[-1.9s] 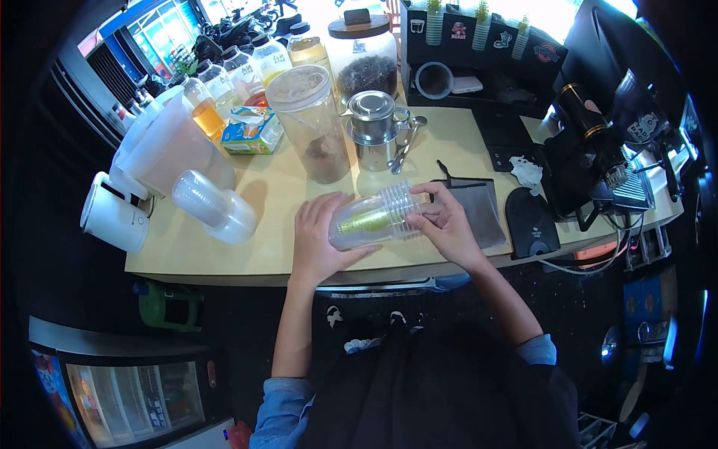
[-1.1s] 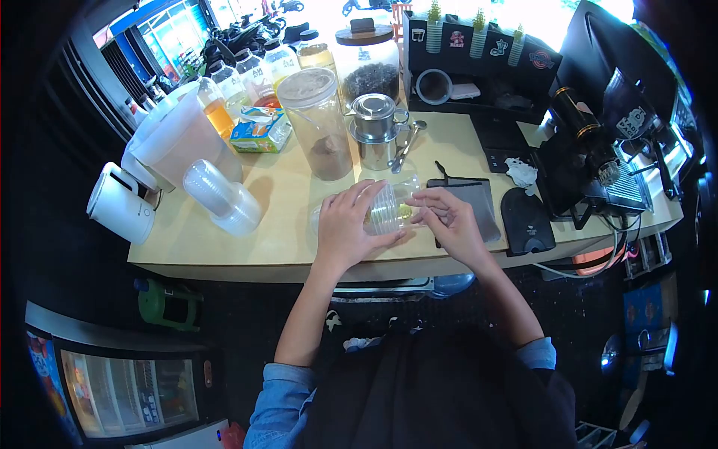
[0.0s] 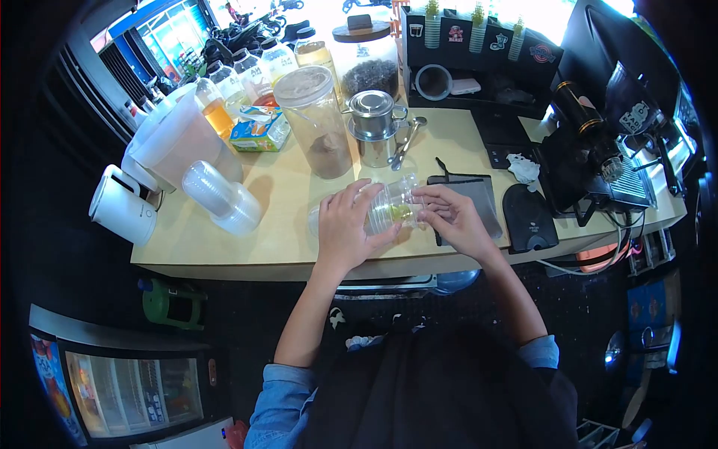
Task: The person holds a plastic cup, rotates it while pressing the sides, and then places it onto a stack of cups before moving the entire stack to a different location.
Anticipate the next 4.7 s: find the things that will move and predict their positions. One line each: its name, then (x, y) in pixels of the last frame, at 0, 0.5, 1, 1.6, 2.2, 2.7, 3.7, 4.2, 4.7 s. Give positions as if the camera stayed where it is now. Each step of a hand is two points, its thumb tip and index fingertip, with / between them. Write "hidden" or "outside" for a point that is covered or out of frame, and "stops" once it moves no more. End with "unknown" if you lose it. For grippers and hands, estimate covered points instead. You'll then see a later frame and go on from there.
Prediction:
left hand: (396, 227)/(380, 189) (394, 225)/(380, 189) (395, 224)/(379, 188) (385, 221)/(372, 186) (384, 223)/(374, 192) (392, 237)/(376, 181) (375, 226)/(369, 192) (377, 218)/(370, 189) (388, 224)/(374, 182)
right hand: (421, 213)/(414, 194) (412, 217)/(404, 196) (401, 216)/(396, 194) (417, 201)/(416, 187) (417, 192)/(406, 173) (402, 210)/(395, 192) (420, 203)/(418, 181) (424, 206)/(415, 183) (394, 211)/(387, 188)

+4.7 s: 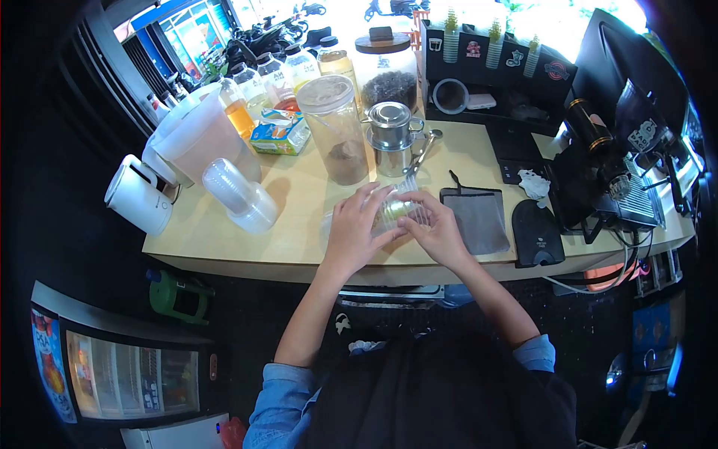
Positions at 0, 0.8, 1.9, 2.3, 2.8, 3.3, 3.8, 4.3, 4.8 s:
stack of clear plastic cups: (385, 213) (396, 206) (385, 211) (385, 212) (402, 200) (400, 199) (384, 206) (396, 193) (419, 122)
left hand: (400, 232)/(388, 190) (381, 235)/(376, 196) (395, 230)/(387, 188) (394, 235)/(386, 189) (380, 221)/(377, 191) (390, 228)/(371, 175) (371, 238)/(347, 195) (380, 200)/(351, 176) (417, 139)/(364, 90)
right hand: (406, 219)/(401, 197) (423, 212)/(423, 197) (395, 222)/(397, 189) (400, 220)/(402, 192) (434, 210)/(429, 191) (417, 203)/(419, 183) (411, 202)/(409, 180) (415, 195)/(425, 168) (449, 145)/(472, 113)

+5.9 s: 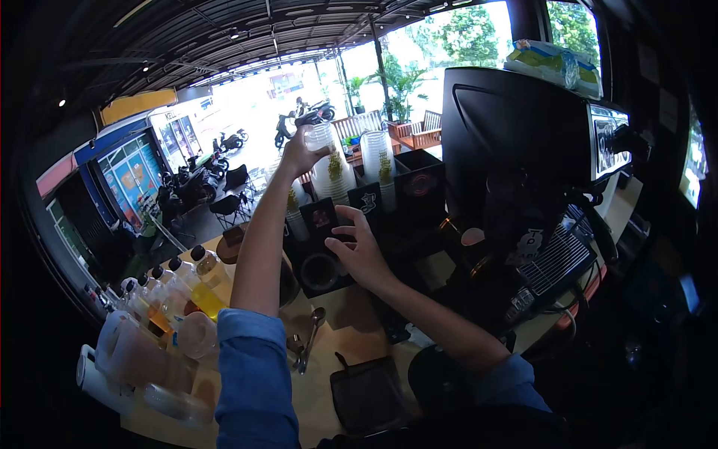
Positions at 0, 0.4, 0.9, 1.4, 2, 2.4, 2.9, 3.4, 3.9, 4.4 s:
stack of clear plastic cups: (171, 403) (171, 403) (171, 403) (171, 403) (167, 402) (167, 404) (166, 404) (143, 386) (228, 438) (277, 412)
left hand: (334, 151)/(309, 127) (333, 154)/(313, 131) (334, 265)/(325, 242) outside (207, 425)/(168, 402) (209, 427)/(171, 400) (207, 430)/(174, 400) (199, 427)/(165, 406) (233, 437)/(197, 416) (279, 431)/(258, 398)
right hand: (326, 241)/(337, 206) (323, 252)/(330, 219) (328, 293)/(333, 255) outside (202, 430)/(190, 394) (194, 432)/(174, 389) (190, 431)/(175, 391) (159, 416)/(159, 377) (259, 415)/(239, 433) (323, 380)/(318, 382)

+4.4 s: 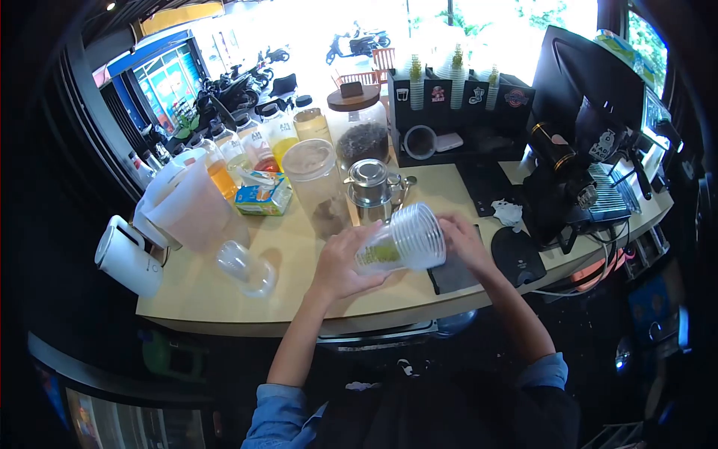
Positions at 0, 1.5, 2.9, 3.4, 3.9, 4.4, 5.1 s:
stack of clear plastic cups: (399, 241) (384, 257) (380, 265) stops
left hand: (384, 274)/(382, 224) (365, 266)/(350, 247) (401, 282)/(392, 249) (402, 280)/(393, 247) (399, 284)/(393, 245) (393, 279)/(386, 253) (397, 285)/(383, 243)
right hand: (439, 221)/(425, 229) (419, 258)/(413, 245) (418, 258)/(413, 249) (408, 270)/(404, 252) (403, 275)/(403, 262) (425, 265)/(415, 251) (396, 274)/(394, 257)

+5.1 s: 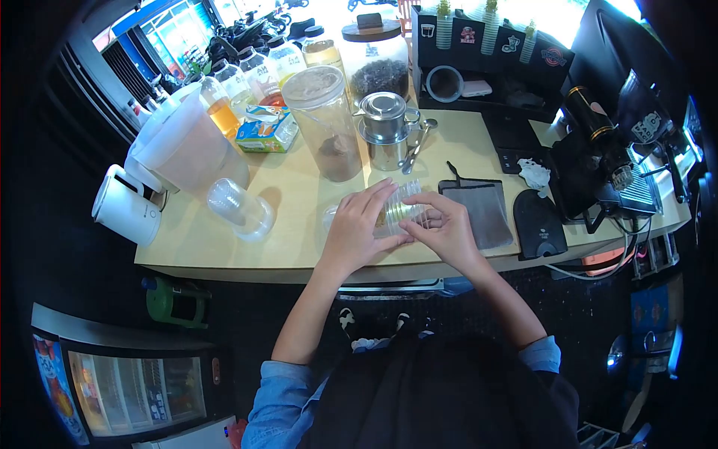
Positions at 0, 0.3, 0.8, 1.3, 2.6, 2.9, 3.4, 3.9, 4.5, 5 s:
stack of clear plastic cups: (384, 212) (386, 211) (398, 202) (398, 203) (382, 206) (382, 203) (387, 182) (397, 78) outside outside
left hand: (406, 237)/(394, 186) (403, 233)/(396, 188) (393, 223)/(390, 191) (395, 225)/(387, 188) (360, 239)/(341, 193) (370, 236)/(351, 189) (379, 213)/(339, 160) (378, 85)/(314, 57) outside outside
right hand: (406, 224)/(405, 203) (411, 223)/(412, 200) (435, 213)/(433, 190) (432, 212)/(433, 190) (420, 208)/(415, 190) (419, 210)/(413, 187) (416, 185)/(444, 142) (435, 103)/(471, 63) outside (458, 12)/outside

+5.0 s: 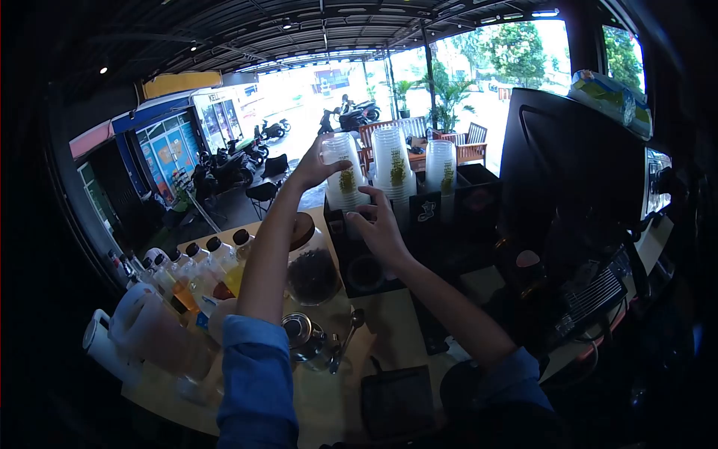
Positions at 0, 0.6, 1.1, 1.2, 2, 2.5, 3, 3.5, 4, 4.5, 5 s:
short stack of clear plastic cups: (197, 392) (197, 392) (201, 394) (198, 394) (232, 396) (230, 411) (256, 421) (246, 401) (412, 152) (449, 136) (448, 158)
left hand: (352, 164)/(334, 135) (238, 316)/(234, 289) (207, 406)/(175, 381) (212, 404)/(185, 378) (230, 414)/(216, 382) (239, 428)/(218, 393) (267, 433)/(248, 402) (240, 412)/(213, 369) (415, 155)/(373, 99) (453, 127)/(432, 96) (455, 152)/(429, 120)
right hand: (348, 216)/(360, 189) (245, 286)/(252, 296) (232, 423)/(231, 409) (232, 424)/(233, 408) (258, 416)/(258, 406) (261, 417)/(261, 413) (282, 421)/(285, 417) (306, 415)/(305, 405) (425, 282)/(438, 250) (424, 330)/(425, 302) (434, 338)/(435, 314)

